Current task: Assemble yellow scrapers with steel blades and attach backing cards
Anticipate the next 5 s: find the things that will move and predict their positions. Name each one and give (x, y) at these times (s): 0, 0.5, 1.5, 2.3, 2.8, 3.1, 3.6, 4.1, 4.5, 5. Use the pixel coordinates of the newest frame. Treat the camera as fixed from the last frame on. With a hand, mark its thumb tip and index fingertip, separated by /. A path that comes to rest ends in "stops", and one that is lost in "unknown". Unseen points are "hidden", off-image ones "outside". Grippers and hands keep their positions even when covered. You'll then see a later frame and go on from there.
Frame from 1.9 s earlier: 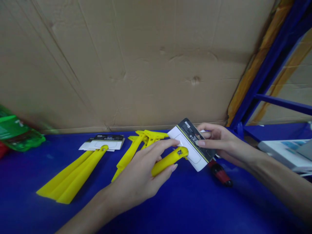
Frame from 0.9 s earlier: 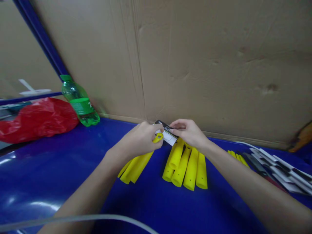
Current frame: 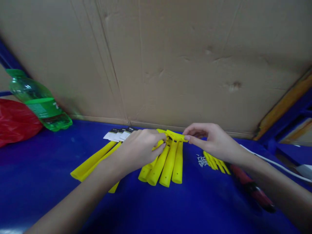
yellow scraper handle: (178, 159) (178, 159) (178, 159) (184, 157) (198, 149) (199, 156) (193, 156) (195, 156) (196, 157) (192, 155)
left hand: (161, 142)/(163, 142) (189, 145)/(185, 143) (178, 145)/(175, 131) (188, 154)/(188, 143) (206, 156)/(199, 142) (209, 162)/(207, 153) (207, 158)/(203, 150) (210, 160)/(204, 150) (212, 161)/(206, 152) (208, 158)/(201, 149)
right hand: (185, 136)/(183, 139) (218, 149)/(214, 149) (216, 148)/(211, 149) (217, 147)/(213, 149) (215, 141)/(212, 133) (222, 151)/(223, 149) (236, 155)/(231, 152) (232, 155)/(230, 153) (236, 155)/(230, 151) (236, 150)/(229, 142)

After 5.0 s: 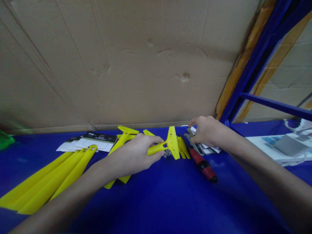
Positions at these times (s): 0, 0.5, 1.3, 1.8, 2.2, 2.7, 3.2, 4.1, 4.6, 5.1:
yellow scraper handle: (153, 150) (144, 148) (142, 150) (143, 150) (143, 151) (144, 151) (143, 151) (144, 151) (143, 149) (140, 145)
steel scraper blade: hidden (194, 140) (180, 146) (171, 147) (171, 147) (171, 146) (172, 147) (176, 150) (172, 144) (171, 125)
left hand: (164, 150)/(163, 142) (159, 149)/(158, 141) (154, 155)/(156, 144) (158, 155)/(158, 149) (159, 155)/(158, 149) (159, 155)/(157, 150) (158, 155)/(157, 149) (155, 157)/(158, 143) (155, 153)/(158, 142) (155, 147)/(154, 142)
right hand: (194, 137)/(190, 131) (183, 130)/(189, 131) (176, 148)/(177, 131) (165, 148)/(175, 140) (162, 144)/(170, 138) (159, 144)/(173, 139) (162, 146)/(170, 141) (164, 145)/(172, 143) (164, 140)/(175, 137) (171, 128)/(171, 125)

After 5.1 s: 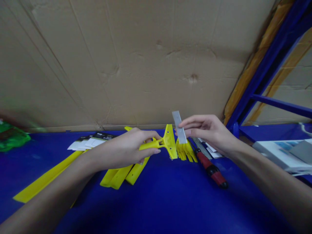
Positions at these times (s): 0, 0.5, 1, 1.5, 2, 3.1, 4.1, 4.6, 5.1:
yellow scraper handle: (147, 146) (148, 145) (150, 149) (151, 155) (150, 153) (152, 155) stops
steel scraper blade: (179, 127) (175, 139) (178, 145) (179, 151) (179, 150) (179, 151) (180, 153) stops
yellow plastic clamp plate: hidden hidden hidden hidden hidden (187, 144) (200, 131) (199, 128) (195, 127)
left hand: (163, 149)/(161, 144) (161, 149)/(161, 141) (164, 152)/(162, 149) (163, 159)/(164, 151) (163, 157)/(163, 152) (165, 160)/(163, 154) (165, 161)/(164, 156) (166, 162)/(165, 156) (165, 162)/(163, 158)
right hand: (180, 131)/(179, 127) (173, 148)/(180, 128) (170, 146)/(173, 133) (171, 151)/(171, 137) (172, 144)/(172, 138) (192, 146)/(186, 142) (191, 126)/(198, 129) (188, 127)/(196, 124) (187, 124)/(192, 122)

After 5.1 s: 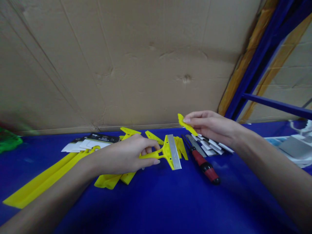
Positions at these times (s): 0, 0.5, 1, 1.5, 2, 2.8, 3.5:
yellow scraper handle: (148, 156) (147, 155) (146, 152) (147, 151) (149, 152) (152, 145) (153, 145)
steel scraper blade: (175, 152) (173, 156) (176, 149) (177, 146) stops
yellow plastic clamp plate: (187, 125) (175, 145) (171, 148) (172, 146) stops
left hand: (159, 160)/(157, 157) (158, 159)/(154, 157) (160, 154)/(157, 153) (159, 153)/(160, 142) (158, 153)/(168, 149) (155, 150)/(166, 149) (155, 151)/(166, 149)
right hand: (179, 122)/(185, 121) (172, 144)/(175, 136) (164, 149)/(173, 137) (163, 149)/(169, 142) (164, 151)/(172, 144) (166, 142)/(173, 141) (171, 143)/(177, 140)

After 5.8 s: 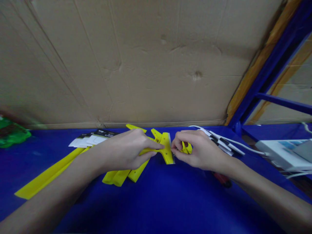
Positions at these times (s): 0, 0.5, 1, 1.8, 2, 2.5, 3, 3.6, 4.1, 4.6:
yellow scraper handle: (146, 151) (147, 148) (145, 147) (141, 149) (142, 151) (148, 158) (153, 151) (159, 144) (159, 144) (157, 146)
steel scraper blade: (172, 146) (173, 136) (172, 138) (167, 147) (168, 150) (178, 162) (180, 153) (183, 143) (184, 144) (183, 131)
yellow plastic clamp plate: (167, 148) (170, 143) (168, 143) (162, 146) (163, 150) (172, 158) (175, 151) (178, 142) (179, 142) (180, 134)
small metal nut: (172, 150) hidden hidden (162, 151) (163, 155) (172, 162) hidden hidden hidden hidden
left hand: (156, 152)/(165, 151) (159, 149)/(171, 146) (157, 148)/(166, 144) (152, 150)/(163, 151) (152, 154)/(162, 153) (158, 160)/(169, 160) unknown
right hand: (176, 150)/(182, 153) (177, 151)/(180, 160) (180, 158)/(183, 166) (180, 155)/(180, 160) (180, 156)/(180, 159) (175, 146)/(178, 154) (177, 132)/(187, 136) (172, 149)/(180, 147) (172, 149)/(178, 147) (186, 128)/(188, 132)

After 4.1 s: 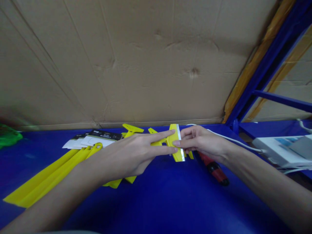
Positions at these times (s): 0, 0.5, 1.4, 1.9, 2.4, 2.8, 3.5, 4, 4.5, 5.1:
yellow scraper handle: (156, 144) (153, 146) (141, 183) (142, 188) (143, 194) (145, 196) (146, 196) (146, 200) (144, 200) (143, 200)
steel scraper blade: (181, 143) (180, 130) (160, 133) (162, 135) (166, 140) (169, 142) (172, 142) stops
yellow plastic clamp plate: (176, 142) (177, 133) hidden hidden hidden hidden hidden hidden hidden hidden
left hand: (148, 150)/(174, 151) (165, 143)/(177, 138) (155, 149)/(152, 138) (160, 152)/(155, 139) (161, 158)/(157, 145) (163, 160)/(159, 148) (165, 162)/(164, 151) (169, 163)/(167, 151) (167, 163)/(166, 151) (166, 162)/(164, 150)
right hand: (169, 149)/(175, 146) (183, 127)/(185, 131) (179, 155)/(177, 159) (183, 158)/(179, 164) (189, 159)/(185, 164) (181, 152)/(190, 156) (179, 154)/(183, 156) (179, 158)/(178, 143) (178, 160)/(179, 149) (178, 160)/(178, 149)

